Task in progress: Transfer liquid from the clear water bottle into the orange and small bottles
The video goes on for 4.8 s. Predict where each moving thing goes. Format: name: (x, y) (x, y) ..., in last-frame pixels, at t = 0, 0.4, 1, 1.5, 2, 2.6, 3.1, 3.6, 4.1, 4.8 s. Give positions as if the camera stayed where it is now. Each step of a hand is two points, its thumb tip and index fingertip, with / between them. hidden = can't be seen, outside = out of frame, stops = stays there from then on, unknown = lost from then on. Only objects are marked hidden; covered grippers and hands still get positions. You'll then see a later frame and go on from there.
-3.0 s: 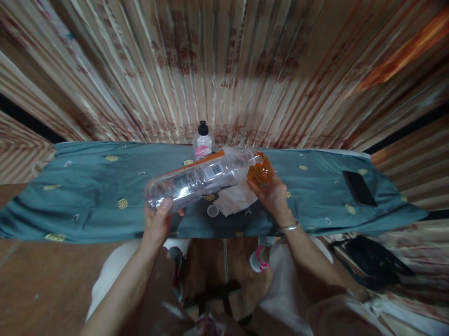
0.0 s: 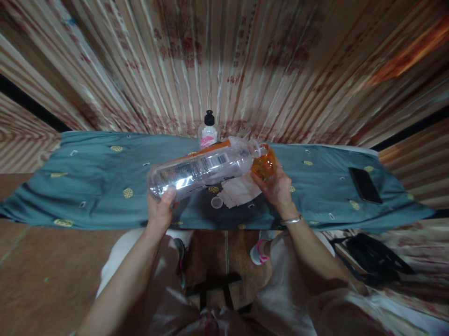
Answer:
left hand: (174, 185)/(175, 176) (175, 186)/(175, 176) (176, 185)/(176, 183) (176, 185)/(175, 182) (177, 185)/(176, 180) (177, 185)/(176, 178) (177, 185)/(178, 184) stops

